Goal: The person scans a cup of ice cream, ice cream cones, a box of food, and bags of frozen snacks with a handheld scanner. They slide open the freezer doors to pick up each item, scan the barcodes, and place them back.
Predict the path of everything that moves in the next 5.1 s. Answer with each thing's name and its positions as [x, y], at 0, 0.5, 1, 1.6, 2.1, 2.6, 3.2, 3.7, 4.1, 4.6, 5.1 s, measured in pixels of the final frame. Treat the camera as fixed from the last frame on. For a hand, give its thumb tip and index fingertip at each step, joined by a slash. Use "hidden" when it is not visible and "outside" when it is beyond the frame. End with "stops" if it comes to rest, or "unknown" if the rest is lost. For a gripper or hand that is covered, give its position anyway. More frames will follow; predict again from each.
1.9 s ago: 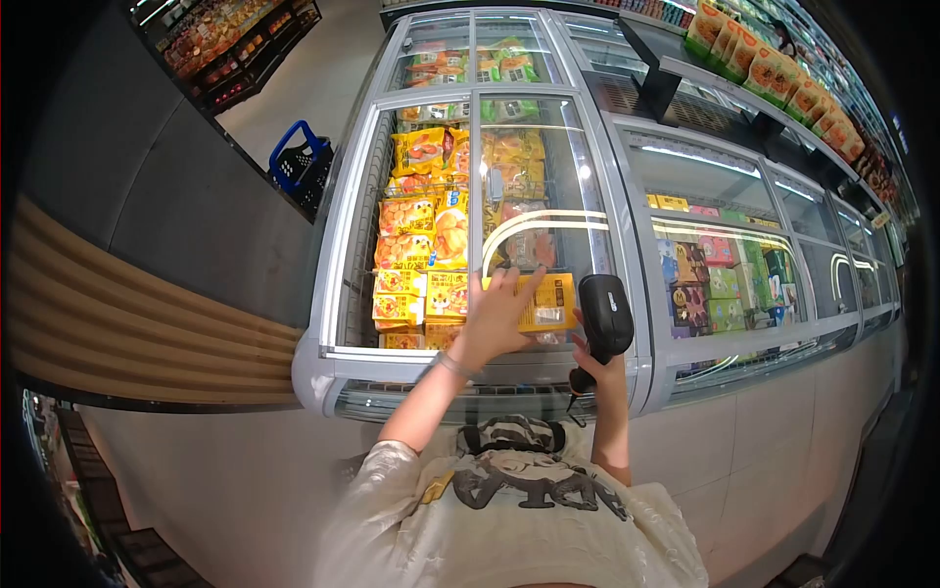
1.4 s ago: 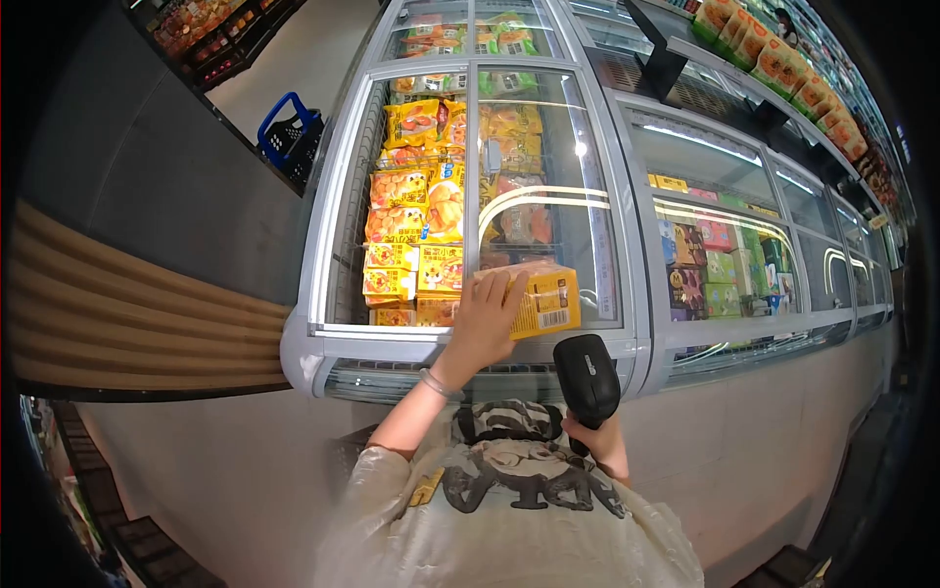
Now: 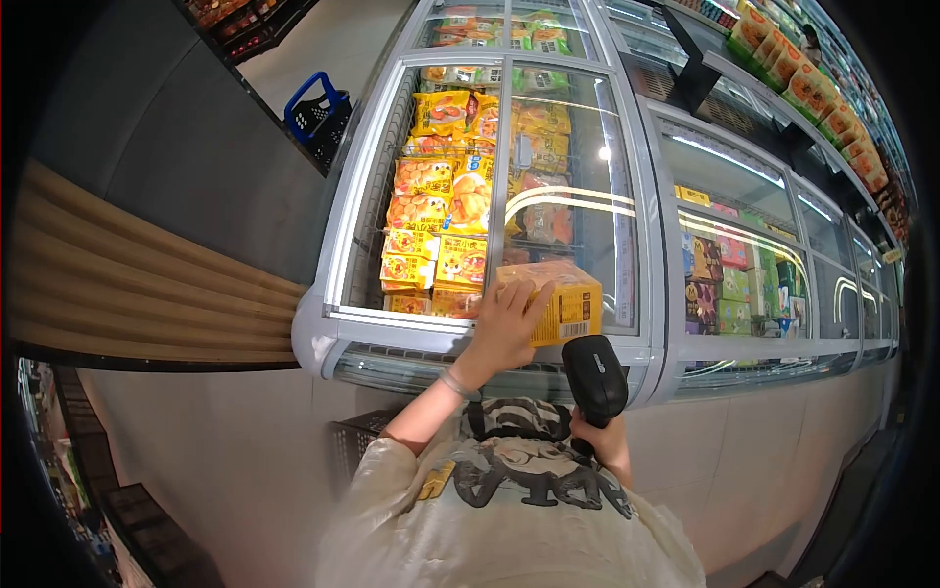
black handheld barcode scanner: [593, 382] [614, 351] [606, 306] [586, 272] [605, 290] [633, 315] [655, 308] [640, 309] [632, 297] [592, 297] [505, 369]
yellow box of frozen food: [548, 303] [394, 229] [447, 303] [461, 317] [453, 316] stops
sliding glass freezer door: [568, 185] [568, 185] [568, 185] [568, 185] [568, 185] [565, 190] [565, 191] [501, 188] [440, 185] [420, 190] [420, 190]
black shopping basket with green handle: [364, 445] [364, 445] [364, 445] [364, 445] [364, 445] [364, 445] [364, 445] [364, 445] [364, 445] [364, 445] [389, 468]
left hand: [536, 335]/[547, 285] [392, 239]/[352, 219] [443, 289]/[421, 282] [439, 311]/[435, 313] [480, 226]/[471, 220] [536, 213]/[526, 185] [533, 184]/[536, 157] [456, 176]/[462, 148] [395, 177]/[393, 149] [325, 310]/[332, 330] [435, 515]/[434, 518]
right hand: [573, 426]/[575, 411] [587, 400]/[588, 367] [582, 349]/[584, 331] [569, 311]/[566, 293] [590, 331]/[588, 316] [610, 353]/[614, 337] [630, 345]/[637, 324] [618, 347]/[623, 332] [611, 333]/[615, 317] [576, 341]/[578, 328] [523, 415]/[509, 392]

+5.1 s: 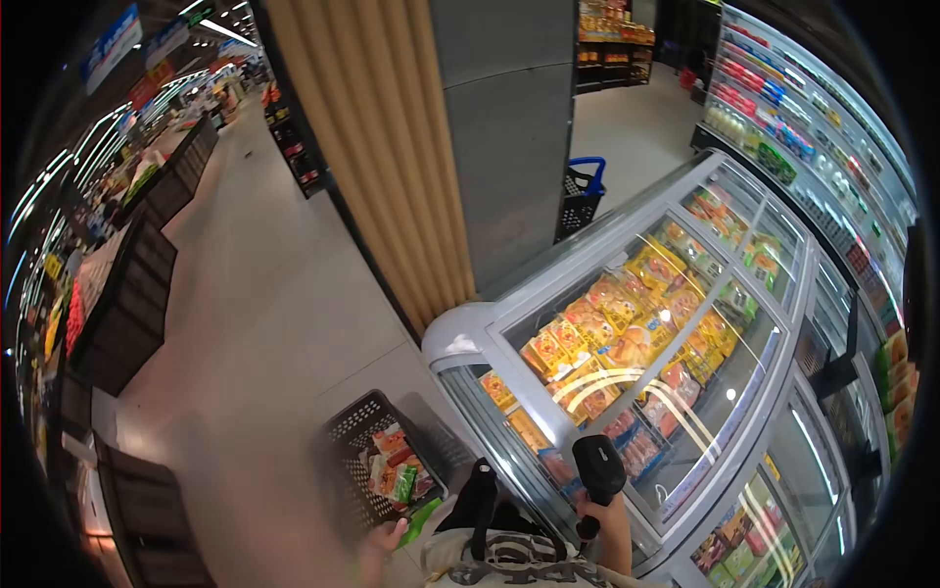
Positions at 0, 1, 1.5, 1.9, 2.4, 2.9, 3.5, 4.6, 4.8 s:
black handheld barcode scanner: [598, 470] [408, 474] [320, 430] [288, 374] [284, 295] [284, 235] [297, 190] [353, 140] [367, 134]
black shopping basket with green handle: [388, 463] [330, 468] [273, 420] [250, 365] [250, 292] [253, 236] [281, 183] [356, 128] [371, 123]
left hand: [405, 524]/[395, 525] [375, 525]/[362, 524] [324, 456]/[315, 453] [287, 399]/[284, 396] [266, 328]/[262, 314] [267, 269]/[264, 247] [279, 213]/[283, 197] [339, 147]/[345, 140] [354, 141]/[361, 134]
right hand: [579, 509]/[584, 487] [418, 503]/[419, 487] [319, 446]/[322, 438] [284, 387]/[291, 381] [277, 307]/[287, 297] [278, 245]/[285, 240] [290, 197]/[296, 196] [344, 142]/[349, 144] [360, 135]/[365, 137]

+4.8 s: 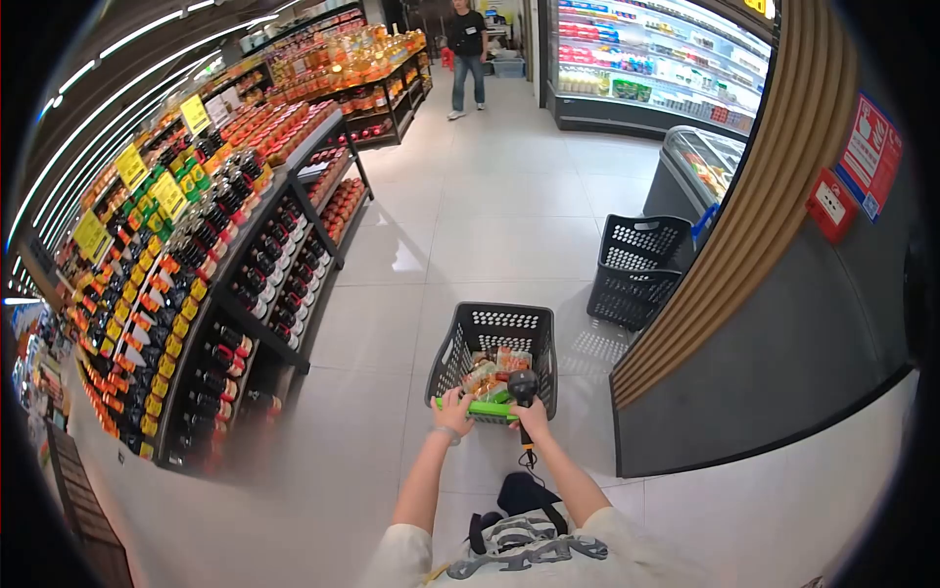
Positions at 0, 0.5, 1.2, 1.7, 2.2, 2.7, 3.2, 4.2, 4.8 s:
black handheld barcode scanner: [523, 391] [542, 282] [565, 200] [578, 166] [589, 148] [603, 133] [663, 151] [717, 161] [744, 173]
black shopping basket with green handle: [495, 362] [516, 253] [542, 173] [564, 145] [581, 129] [597, 118] [615, 117] [644, 120] [657, 130]
left hand: [472, 422]/[472, 399] [498, 307]/[500, 288] [528, 217]/[533, 202] [551, 176]/[550, 171] [566, 153]/[565, 153] [581, 137]/[581, 138] [598, 128]/[596, 128] [627, 125]/[623, 125] [643, 135]/[639, 133]
right hand: [512, 408]/[517, 401] [533, 292]/[536, 291] [556, 204]/[560, 205] [570, 168]/[575, 171] [582, 149]/[585, 152] [596, 134]/[600, 136] [656, 149]/[659, 153] [711, 159]/[713, 163] [738, 172]/[744, 174]

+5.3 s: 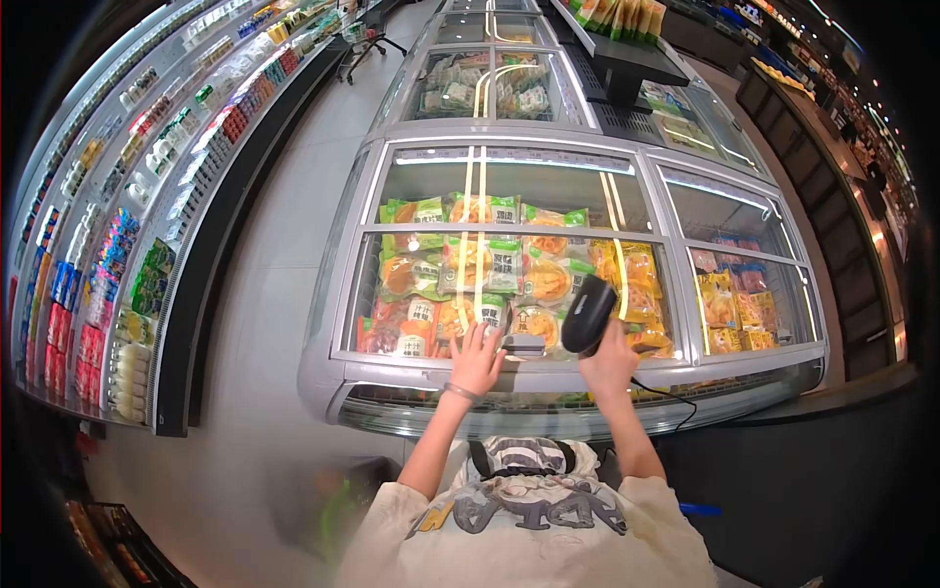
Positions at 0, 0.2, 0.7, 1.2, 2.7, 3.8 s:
black handheld barcode scanner: [589, 318] [543, 335] [537, 326] [538, 266] [528, 191] [530, 190]
sliding glass freezer door: [511, 295] [516, 295] [515, 294] [513, 247] [512, 190] [509, 190]
left hand: [501, 352]/[498, 329] [508, 350]/[505, 338] [507, 344]/[483, 297] [508, 289]/[478, 232] [504, 214]/[485, 161] [504, 214]/[486, 188]
right hand: [591, 347]/[606, 322] [554, 362]/[558, 332] [554, 350]/[552, 322] [549, 287]/[552, 262] [542, 202]/[539, 187] [536, 212]/[541, 187]

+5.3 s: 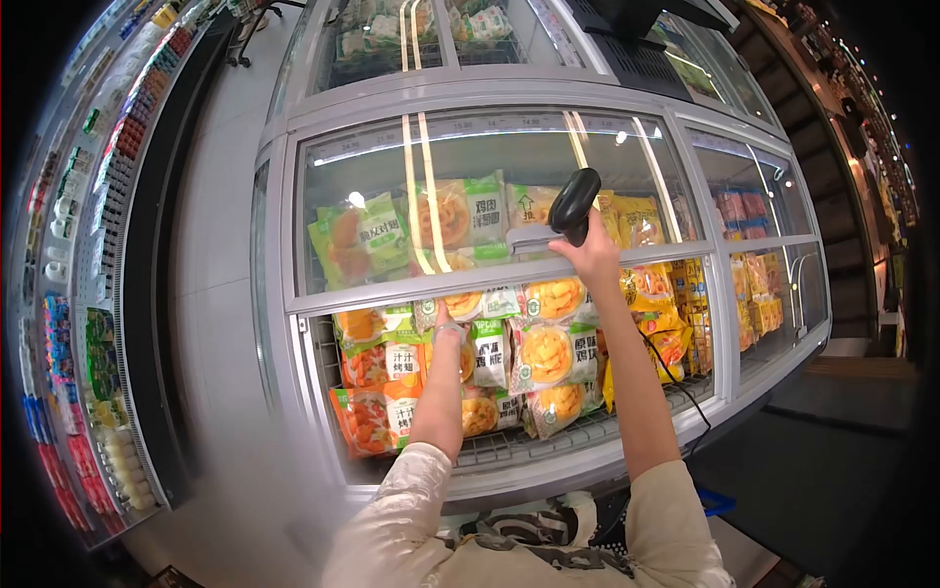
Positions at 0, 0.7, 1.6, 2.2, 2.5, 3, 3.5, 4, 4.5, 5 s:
black handheld barcode scanner: [574, 207] [576, 208] [523, 487] [613, 481] [659, 471] [643, 455] [643, 457] [645, 499] [656, 490] [644, 479]
green and white bag of chicken nuggets: [470, 301] [459, 301] [414, 529] [528, 522] [554, 509] [549, 495] [551, 500] [552, 500] [552, 502] [539, 506]
left hand: [440, 294]/[454, 294] [425, 295]/[431, 292] [445, 561]/[436, 558] [564, 569]/[556, 575] [592, 544]/[588, 544] [465, 521]/[459, 513] [496, 522]/[495, 508] [494, 521]/[495, 508] [493, 520]/[493, 511] [488, 533]/[491, 523]
right hand: [553, 245]/[588, 205] [554, 244]/[586, 207] [526, 507]/[493, 469] [591, 506]/[574, 496] [647, 493]/[643, 469] [620, 483]/[630, 457] [619, 483]/[632, 457] [619, 521]/[626, 509] [627, 511]/[634, 500] [617, 502]/[622, 494]

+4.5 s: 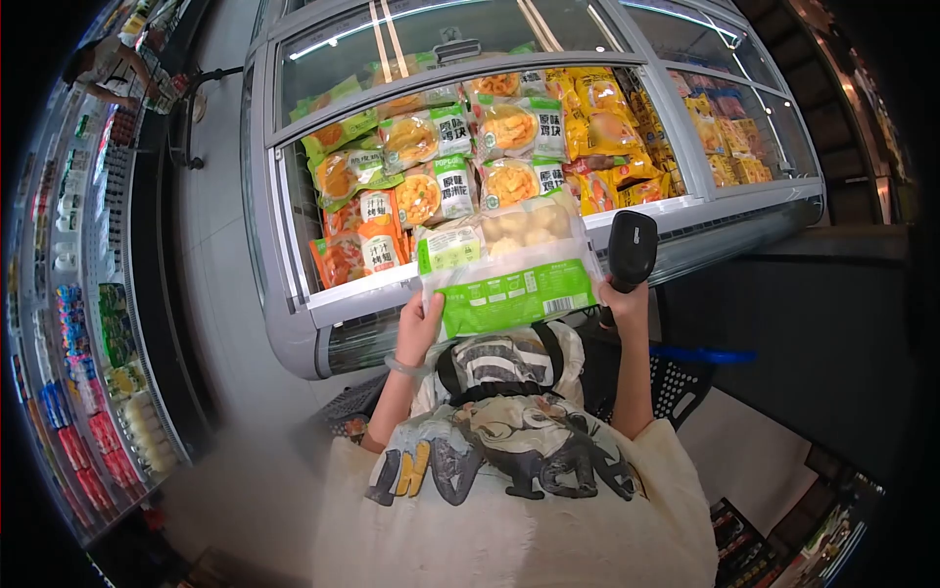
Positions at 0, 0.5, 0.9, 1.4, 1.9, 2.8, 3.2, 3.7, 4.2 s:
black handheld barcode scanner: [630, 253] [608, 234] [576, 203] [553, 150] [563, 154] [489, 298] [482, 300] [497, 279] [433, 165]
green and white bag of chicken nuggets: [507, 268] [487, 261] [443, 247] [411, 173] [406, 188] hidden hidden hidden [354, 212]
left hand: [445, 297]/[447, 294] [432, 294]/[437, 289] [382, 280]/[377, 255] unknown
right hand: [603, 285]/[608, 271] [585, 267]/[589, 259] [553, 243]/[554, 234] [519, 211]/[522, 166] [530, 206]/[534, 163] [484, 355]/[480, 339] [484, 359]/[475, 337] [488, 336]/[482, 316] [434, 224]/[423, 177]

